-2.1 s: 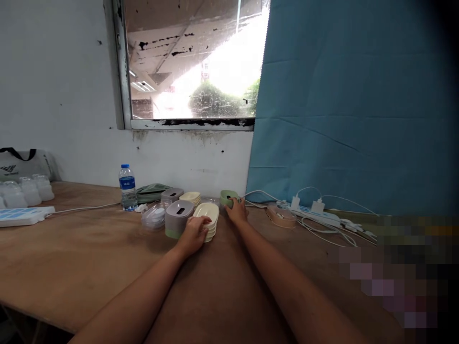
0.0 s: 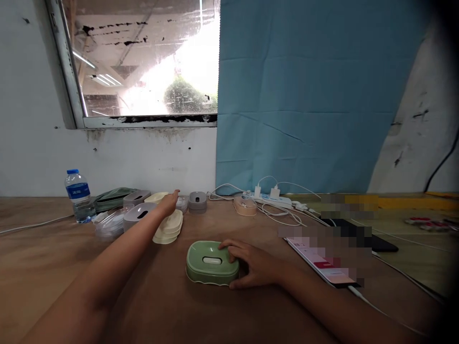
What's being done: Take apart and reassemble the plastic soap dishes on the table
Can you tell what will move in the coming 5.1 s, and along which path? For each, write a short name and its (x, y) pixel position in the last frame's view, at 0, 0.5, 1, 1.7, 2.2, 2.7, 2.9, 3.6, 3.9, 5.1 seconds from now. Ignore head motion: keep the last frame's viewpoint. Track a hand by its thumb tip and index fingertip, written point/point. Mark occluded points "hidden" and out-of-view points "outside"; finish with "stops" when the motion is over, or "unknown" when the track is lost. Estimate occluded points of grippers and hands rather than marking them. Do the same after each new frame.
clear lid with round sticker: (177, 200) (179, 198) (199, 223) (221, 239) (208, 244) (208, 247) (209, 247) (212, 239) (207, 244) (207, 246)
right hand: (235, 294)/(233, 269) (234, 291)/(231, 267) (220, 262)/(222, 224) (229, 250)/(216, 228) (220, 271)/(220, 230) (217, 276)/(217, 235) (217, 274)/(218, 236) (211, 270)/(214, 225) (202, 294)/(206, 233) (226, 271)/(220, 236)

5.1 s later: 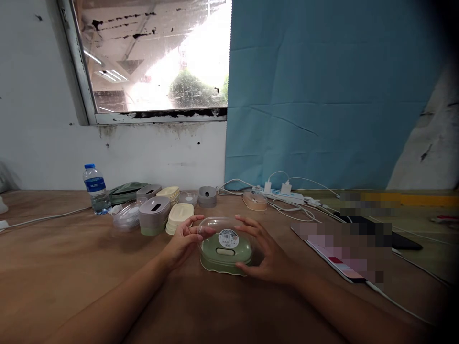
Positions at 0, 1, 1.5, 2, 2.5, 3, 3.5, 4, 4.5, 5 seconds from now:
green slotted soap dish insert: (225, 255) (226, 255) (227, 254) (227, 258) (227, 258) (227, 258) (227, 257) (223, 239) (235, 240) (238, 227)
cream soap dish base: (224, 272) (225, 272) (226, 270) (226, 276) (226, 276) (226, 276) (226, 276) (225, 254) (231, 258) (234, 238)
clear lid with round sticker: (225, 237) (226, 244) (227, 242) (227, 244) (227, 246) (227, 246) (227, 246) (223, 230) (235, 230) (238, 220)
left hand: (203, 237)/(204, 217) (213, 239)/(212, 230) (214, 249)/(215, 230) (212, 267)/(214, 232) (208, 277)/(216, 236) (208, 276)/(216, 238) (210, 276)/(217, 236) (217, 261)/(213, 225) (226, 273)/(221, 225) (211, 253)/(223, 246)
right hand: (241, 262)/(235, 229) (241, 266)/(234, 238) (238, 264)/(234, 237) (240, 266)/(233, 238) (247, 280)/(228, 239) (246, 281)/(231, 242) (246, 280)/(232, 241) (245, 248)/(235, 224) (246, 261)/(235, 225) (239, 239)/(243, 220)

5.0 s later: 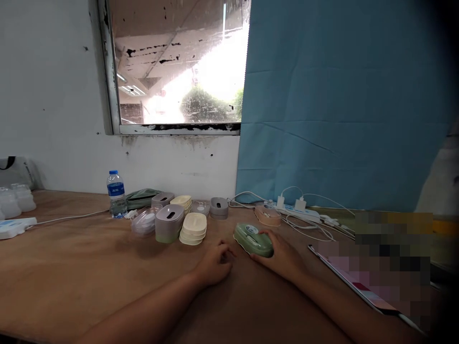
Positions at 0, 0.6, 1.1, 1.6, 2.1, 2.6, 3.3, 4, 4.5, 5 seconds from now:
green slotted soap dish insert: (253, 241) (267, 205) (266, 206) (266, 206) stops
clear lid with round sticker: (253, 234) (267, 201) stops
gray slotted soap dish insert: (219, 204) (219, 204) (219, 204) (219, 204) (219, 204) (219, 204) (228, 196) (242, 256) (240, 261) (244, 265)
cream soap dish base: (194, 223) (194, 223) (194, 223) (194, 223) (194, 223) (194, 223) (196, 218) (239, 277) (239, 277) (246, 284)
left hand: (226, 266)/(239, 259) (223, 257)/(227, 254) (223, 254)/(223, 251) (222, 253)/(222, 251) (223, 253)/(222, 251) (223, 258)/(231, 260) (201, 231)/(204, 232) (200, 247)/(207, 244) (213, 244)/(216, 241) (233, 291)/(236, 262)
right hand: (255, 254)/(258, 235) (263, 207)/(273, 198) (261, 213)/(273, 200) (262, 213)/(274, 201) (263, 212)/(275, 200) (243, 214)/(244, 202) (228, 204)/(230, 200) (266, 266)/(259, 254) (258, 288)/(256, 259) (261, 287)/(248, 255)

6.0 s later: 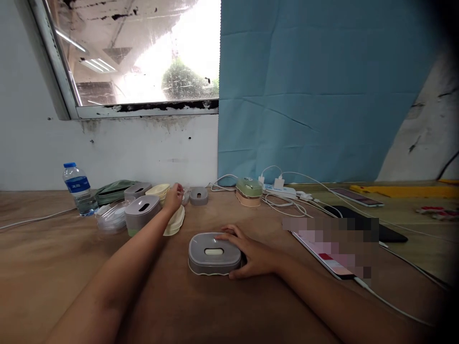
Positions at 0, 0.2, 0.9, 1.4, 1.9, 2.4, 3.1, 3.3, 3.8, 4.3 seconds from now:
gray slotted soap dish insert: (214, 253) (214, 254) (213, 256) (213, 256) (215, 257) (215, 257) (232, 217) (232, 214) (228, 198) (229, 198)
cream soap dish base: (214, 273) (213, 274) (212, 275) (212, 275) (214, 275) (215, 275) (229, 229) (227, 225) hidden hidden
clear lid with round sticker: (182, 195) (194, 199) (210, 231) (214, 243) (216, 245) (216, 245) (232, 210) (232, 208) (228, 193) (229, 193)
left hand: (184, 194)/(183, 192) (182, 201)/(175, 207) (180, 225)/(173, 227) (192, 234)/(191, 225) (198, 246)/(204, 233) (200, 267)/(205, 234) (179, 230)/(183, 225) (174, 227)/(179, 222) stops
right hand: (236, 284)/(217, 239) (235, 285)/(218, 235) (227, 253)/(230, 232) (226, 262)/(222, 235) (232, 267)/(226, 237) (236, 272)/(228, 239) (241, 227)/(237, 212) (234, 228)/(230, 225) (219, 213)/(220, 209) (218, 217)/(216, 217)

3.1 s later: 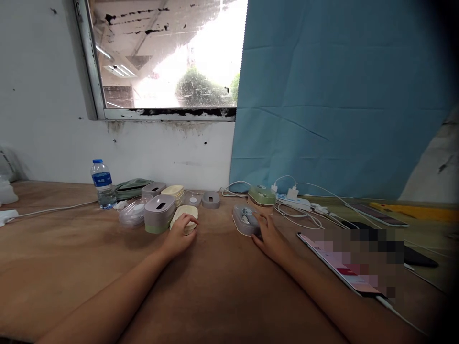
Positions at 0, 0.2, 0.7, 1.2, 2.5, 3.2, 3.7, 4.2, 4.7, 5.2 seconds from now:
gray slotted soap dish insert: (245, 222) (246, 219) (241, 203) stops
clear lid with round sticker: (245, 215) (246, 213) (241, 198) stops
gray slotted soap dish insert: (211, 200) (211, 200) (211, 200) (211, 200) (211, 200) (211, 200) (211, 200) (218, 201) (235, 235) (234, 244)
cream soap dish base: (186, 215) (186, 214) (186, 216) (187, 215) (242, 254) (243, 253) (242, 253) (247, 252) (241, 267) (241, 267)
left hand: (195, 229)/(199, 225) (191, 227)/(195, 222) (187, 227)/(192, 222) (188, 228)/(193, 222) (205, 210)/(213, 207) (197, 206)/(197, 199) (201, 203)/(200, 197) (221, 208)/(223, 198) (210, 249)/(225, 248) (208, 238)/(218, 235)
right hand: (255, 233)/(251, 217) (247, 233)/(243, 230) (231, 218)/(232, 214) (230, 221)/(228, 221) (251, 274)/(236, 254) (252, 274)/(236, 253) (250, 274)/(236, 253) (250, 263)/(240, 232) (252, 248)/(247, 228) (251, 259)/(255, 250)

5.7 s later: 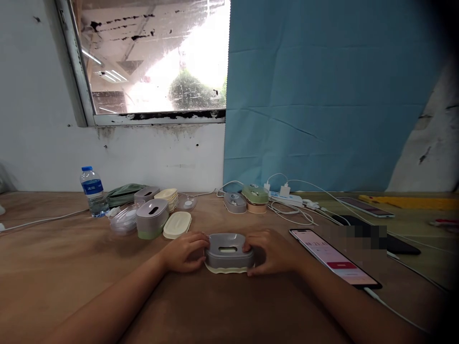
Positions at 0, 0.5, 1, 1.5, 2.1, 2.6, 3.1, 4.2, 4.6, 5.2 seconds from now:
clear lid with round sticker: (186, 202) (186, 202) (186, 202) (186, 202) (190, 203) (201, 185) (211, 224) (232, 237) (231, 228) (223, 247)
left hand: (204, 260)/(213, 251) (203, 260)/(211, 252) (197, 248)/(206, 250) (197, 249)/(205, 255) (195, 202)/(193, 200) (192, 188)/(188, 188) (186, 221)/(181, 218) (216, 272)/(214, 280) (195, 235)/(189, 229) (207, 242)/(203, 236)
right hand: (251, 274)/(247, 255) (255, 270)/(245, 256) (257, 267)/(241, 256) (260, 270)/(240, 262) (257, 265)/(240, 262) (251, 265)/(239, 260) (236, 253)/(237, 240) (224, 265)/(234, 228) (242, 252)/(237, 219) (241, 272)/(227, 236)

